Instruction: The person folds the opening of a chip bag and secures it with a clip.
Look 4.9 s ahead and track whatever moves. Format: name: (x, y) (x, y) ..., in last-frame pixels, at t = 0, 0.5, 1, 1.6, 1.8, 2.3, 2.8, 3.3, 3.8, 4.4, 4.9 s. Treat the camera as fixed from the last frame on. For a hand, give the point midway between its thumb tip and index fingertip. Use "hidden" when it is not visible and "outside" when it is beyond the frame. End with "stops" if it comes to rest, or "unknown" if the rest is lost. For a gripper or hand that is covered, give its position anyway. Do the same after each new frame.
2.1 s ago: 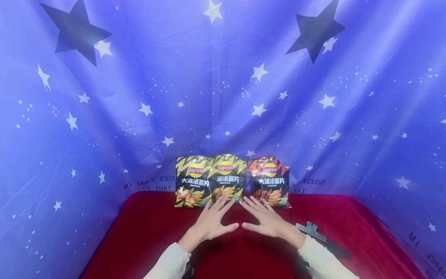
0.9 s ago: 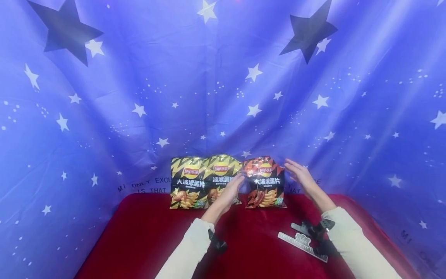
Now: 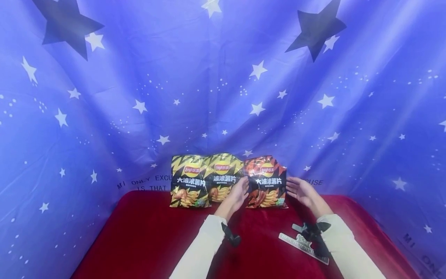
red and black chip bag: (266, 182) (266, 183) (268, 183) (271, 179) (268, 177) (247, 181) (231, 194) (226, 203) stops
left hand: (253, 179) (255, 178) (255, 179) (256, 174) (252, 173) (234, 175) (218, 184) (214, 193) (214, 197) (212, 191) (221, 174)
right hand: (296, 179) (291, 183) (291, 183) (295, 178) (296, 176) (277, 178) (260, 189) (253, 200) (251, 205) (252, 198) (251, 196)

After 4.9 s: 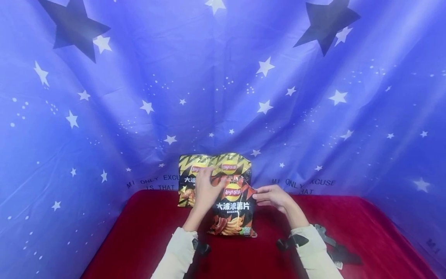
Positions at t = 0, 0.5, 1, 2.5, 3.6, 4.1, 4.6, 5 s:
left hand: (228, 174) (244, 179) (244, 180) (229, 181) (233, 183) (235, 184) (237, 186) (238, 186)

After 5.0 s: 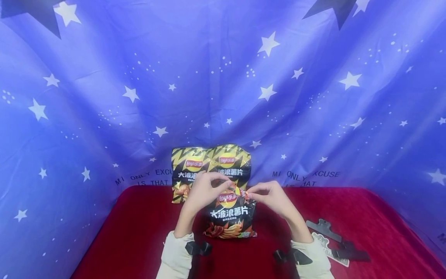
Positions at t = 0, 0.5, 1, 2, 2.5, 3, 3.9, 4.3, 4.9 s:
silver metal bag clip: (329, 253) (329, 253) (329, 253) (329, 253) (329, 253) (329, 253) (315, 251) (308, 247) (299, 240)
right hand: (252, 195) (251, 195) (251, 194) (255, 183) (278, 179) (311, 219) (322, 238) (315, 233) (308, 233)

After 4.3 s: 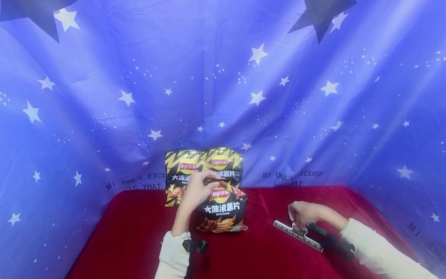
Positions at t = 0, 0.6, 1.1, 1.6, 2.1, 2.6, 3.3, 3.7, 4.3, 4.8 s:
silver metal bag clip: (298, 235) (290, 228) (271, 189) (256, 173) (253, 172) (251, 175) (241, 180) (239, 182) stops
right hand: (303, 228) (297, 227) (279, 189) (266, 173) (264, 172) (261, 173) (249, 178) (246, 180) (245, 182) (244, 183)

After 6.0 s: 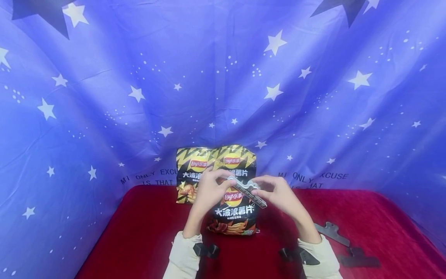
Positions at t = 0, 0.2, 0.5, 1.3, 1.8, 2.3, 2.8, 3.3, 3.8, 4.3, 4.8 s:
red and black chip bag: (233, 209) (233, 209) (234, 209) (234, 204) (233, 204) (234, 203) (239, 199) (266, 183) (284, 177) (288, 179) (288, 179)
silver metal bag clip: (247, 191) (247, 191) (248, 191) (244, 184) (246, 184) (248, 185) (254, 181) (282, 163) (300, 158) (305, 164) (304, 163)
left hand: (242, 178) (241, 178) (240, 179) (217, 175) (218, 192) (220, 191) (223, 187) (251, 168) (271, 165) (278, 169) (277, 169)
right hand: (257, 188) (257, 190) (257, 191) (262, 200) (262, 200) (264, 201) (270, 196) (299, 177) (316, 168) (319, 171) (317, 172)

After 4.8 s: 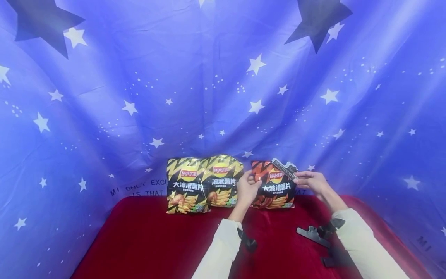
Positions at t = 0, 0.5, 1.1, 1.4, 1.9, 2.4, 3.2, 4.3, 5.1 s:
yellow and black chip bag: (187, 186) (187, 186) (187, 186) (187, 186) (187, 186) (187, 186) (187, 186) (186, 186) (214, 176)
left hand: (263, 176) (264, 178) (263, 179) (264, 180) (250, 172) (183, 165) (171, 179) (173, 180) (194, 170)
right hand: (299, 178) (302, 179) (303, 180) (305, 180) (296, 164) (256, 169) (225, 180) (216, 188) (246, 177)

